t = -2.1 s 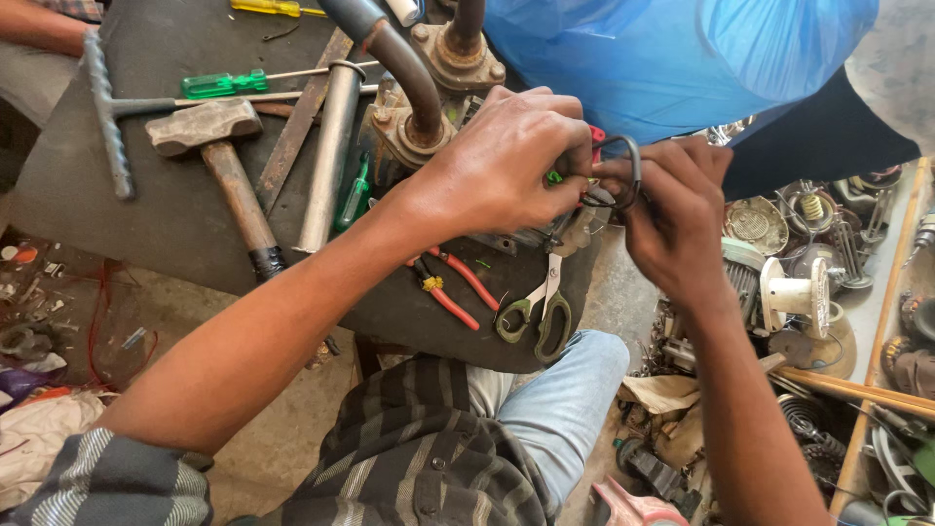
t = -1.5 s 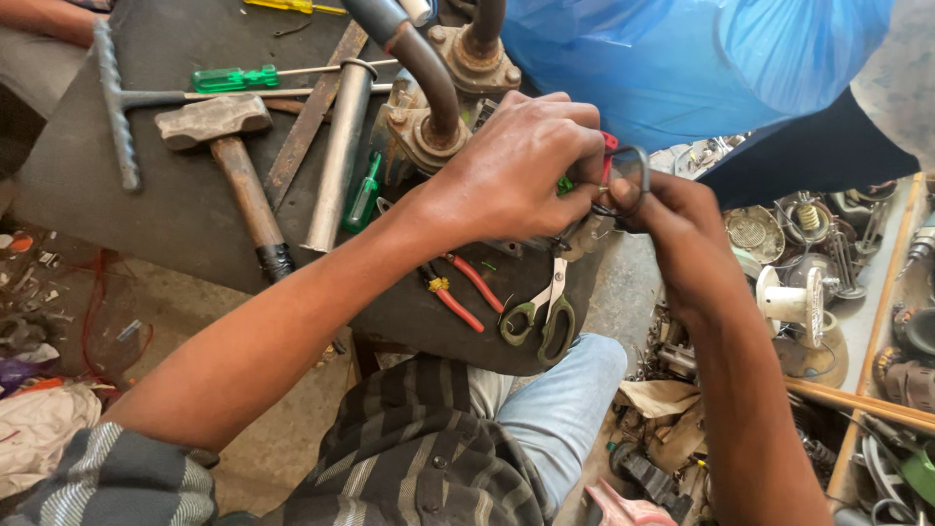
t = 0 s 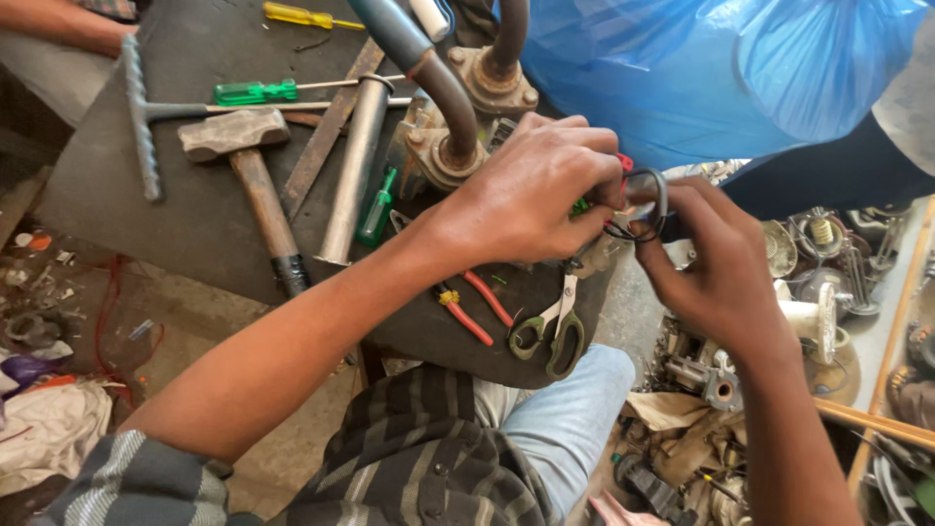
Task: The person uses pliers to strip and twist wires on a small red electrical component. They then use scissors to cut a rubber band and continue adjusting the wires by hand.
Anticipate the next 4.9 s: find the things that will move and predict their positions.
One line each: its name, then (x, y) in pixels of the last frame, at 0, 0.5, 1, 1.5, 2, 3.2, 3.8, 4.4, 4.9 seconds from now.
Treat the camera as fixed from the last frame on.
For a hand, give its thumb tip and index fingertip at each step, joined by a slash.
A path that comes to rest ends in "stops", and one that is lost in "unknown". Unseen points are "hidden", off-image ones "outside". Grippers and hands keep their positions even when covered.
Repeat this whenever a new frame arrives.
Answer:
right hand: (639, 234)/(639, 200) (623, 218)/(626, 210) (646, 233)/(655, 198) (631, 216)/(623, 231) (636, 222)/(632, 200) (631, 213)/(633, 228) (634, 207)/(633, 202) (642, 212)/(623, 220) (624, 201)/(631, 194)

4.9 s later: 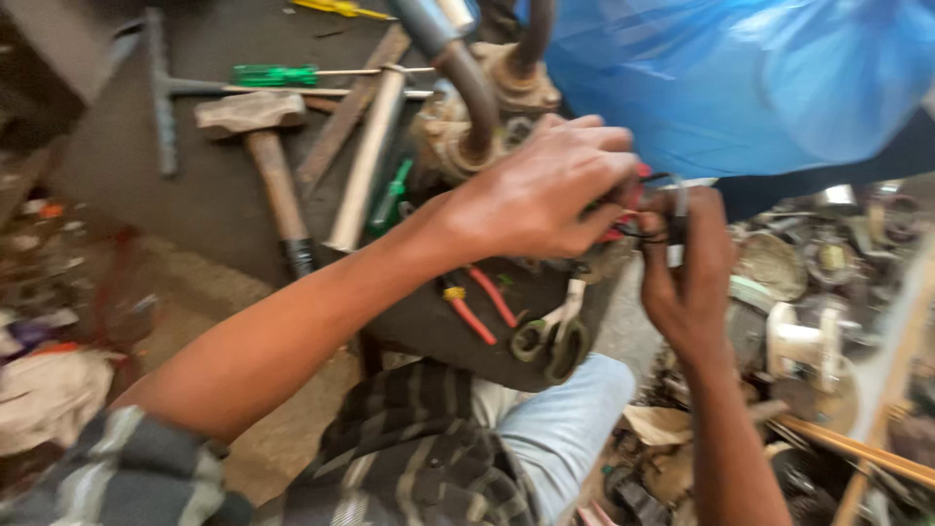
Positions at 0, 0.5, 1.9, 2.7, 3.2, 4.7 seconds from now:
red-handled pliers: (466, 292) (466, 292) (711, 281) (714, 277) (710, 281) (695, 321)
right hand: (646, 209)/(652, 202) (651, 232)/(648, 236) (707, 327)/(726, 286) (720, 320)/(733, 298) (722, 360)/(746, 275) (701, 369)/(684, 324)

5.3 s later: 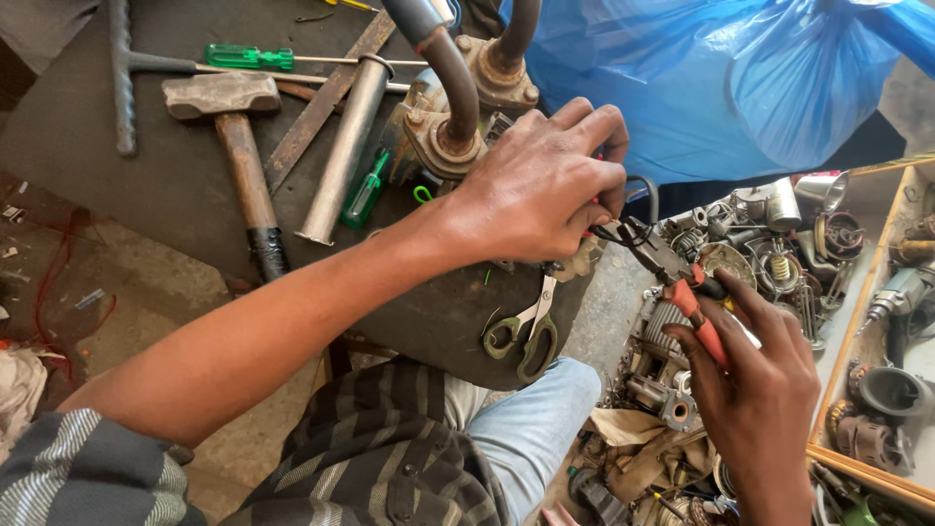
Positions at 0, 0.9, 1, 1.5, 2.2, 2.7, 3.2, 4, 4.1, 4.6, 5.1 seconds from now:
red-handled pliers: (687, 286) (670, 297) (672, 308) (634, 333) (620, 323) (633, 320) (621, 287) (613, 271) stops
black cable with wire ends: (650, 203) (652, 212) (652, 212) (655, 215) (656, 221) (669, 220) (597, 202) (588, 210) (589, 210) stops
left hand: (595, 224)/(592, 218) (596, 225)/(595, 219) (597, 226)/(596, 221) (615, 232)/(615, 225) (615, 238)/(620, 218) (667, 219)/(668, 196) (600, 228)/(620, 218) (603, 232)/(626, 208) (601, 231)/(624, 207) (597, 229)/(620, 217) (601, 232)/(621, 218)
right hand: (676, 334)/(698, 296) (686, 345)/(680, 327) (685, 353)/(675, 339) (595, 377)/(618, 354) (601, 341)/(636, 322) (612, 332)/(607, 338) (603, 308)/(629, 285) (584, 295)/(627, 276) (581, 296)/(623, 276) (576, 301)/(613, 287) (579, 279)/(613, 282)

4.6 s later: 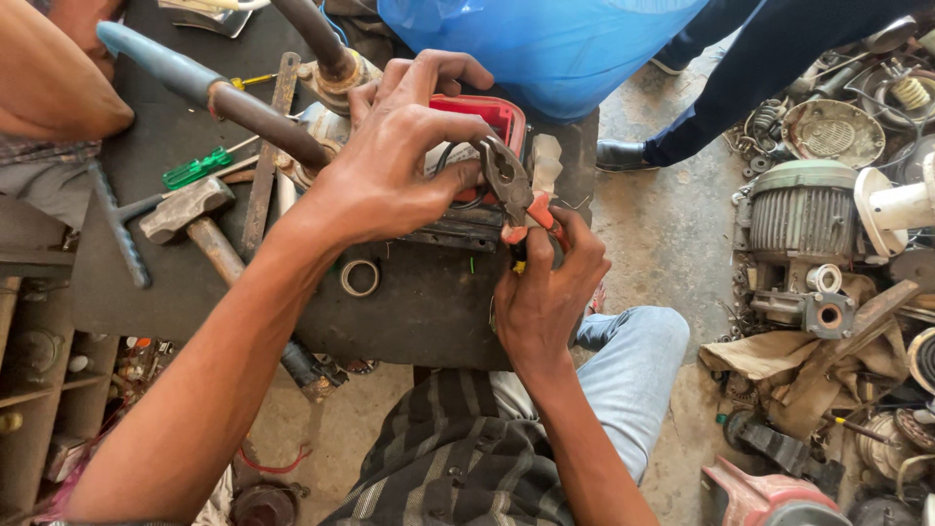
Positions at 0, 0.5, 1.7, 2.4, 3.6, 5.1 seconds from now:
red-handled pliers: (524, 216) (526, 215) (524, 221) (528, 221) (537, 241) (539, 327)
left hand: (472, 181)/(488, 159) (477, 183)/(490, 160) (474, 178)/(474, 174) stops
right hand: (520, 255)/(529, 228) (508, 233)/(532, 223) (500, 241)/(503, 223) (507, 236)/(527, 239) (516, 267)/(533, 254) (538, 356)/(544, 326)

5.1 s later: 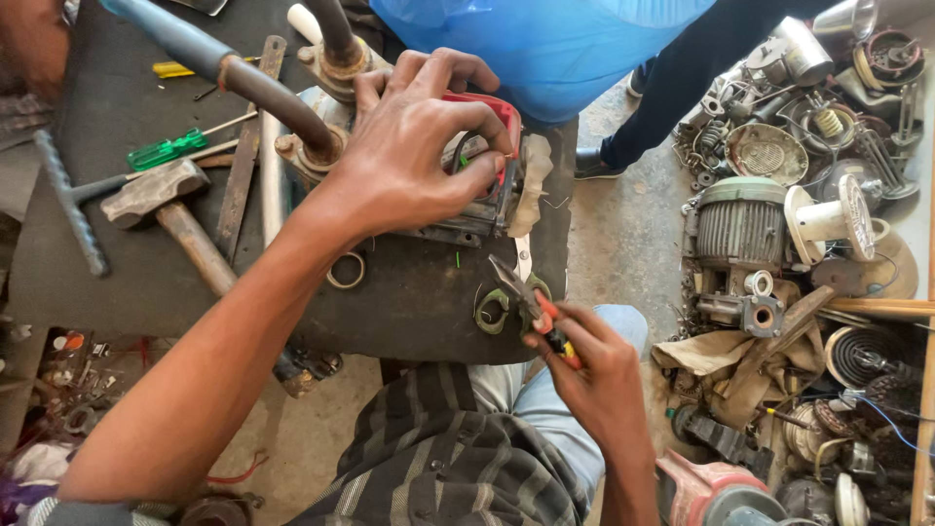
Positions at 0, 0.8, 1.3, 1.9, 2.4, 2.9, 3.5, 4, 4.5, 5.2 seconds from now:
red-handled pliers: (541, 314) (607, 174) (601, 171) (605, 182) (615, 226) (597, 192) (592, 218) (579, 337) (447, 335) (413, 292)
black cable with wire ends: (470, 150) (456, 145) (457, 146) (461, 151) (466, 152) (462, 148) (461, 146) (461, 145) (492, 149) (490, 125)
left hand: (490, 169)/(496, 159) (485, 166)/(478, 160) (484, 169)/(483, 159) (480, 173)/(485, 160) (490, 177)/(487, 163) (483, 167)/(482, 156) (482, 171)/(482, 164) (485, 175)/(487, 161) (480, 162)/(493, 154) (484, 159)/(478, 153)
right hand: (539, 342)/(545, 313) (685, 187)/(660, 182) (687, 176)/(670, 183) (645, 213)/(683, 223) (637, 273)/(628, 229) (675, 214)/(651, 193) (623, 243)/(633, 259) (579, 366)/(584, 338) (451, 362)/(473, 341) (448, 293)/(466, 271)

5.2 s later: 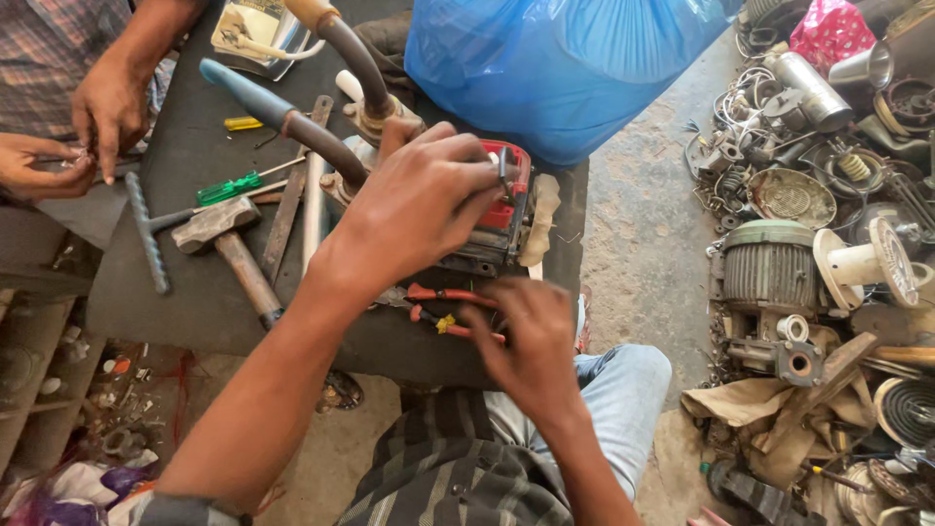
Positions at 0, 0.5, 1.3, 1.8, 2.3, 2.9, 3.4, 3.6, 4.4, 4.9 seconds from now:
black cable with wire ends: (504, 167) (531, 161) (524, 157) (526, 159) (527, 159) (523, 157) (525, 156) (526, 149) (521, 146) (522, 140)
left hand: (499, 195)/(494, 190) (491, 190)/(498, 176) (474, 182)/(465, 177) (476, 175)/(468, 169) (476, 186)/(479, 172) (472, 191)/(484, 125) (481, 191)/(480, 137) (473, 181)/(480, 130) (472, 173)/(479, 142) (468, 180)/(479, 144)
right hand: (467, 313)/(483, 294) (538, 195)/(576, 172) (509, 195)/(500, 175) (511, 196)/(492, 165) (507, 196)/(502, 176) (507, 193)/(493, 168) (503, 189)/(505, 169) (503, 176)/(509, 167) (494, 174)/(494, 161) (497, 179)/(493, 167)

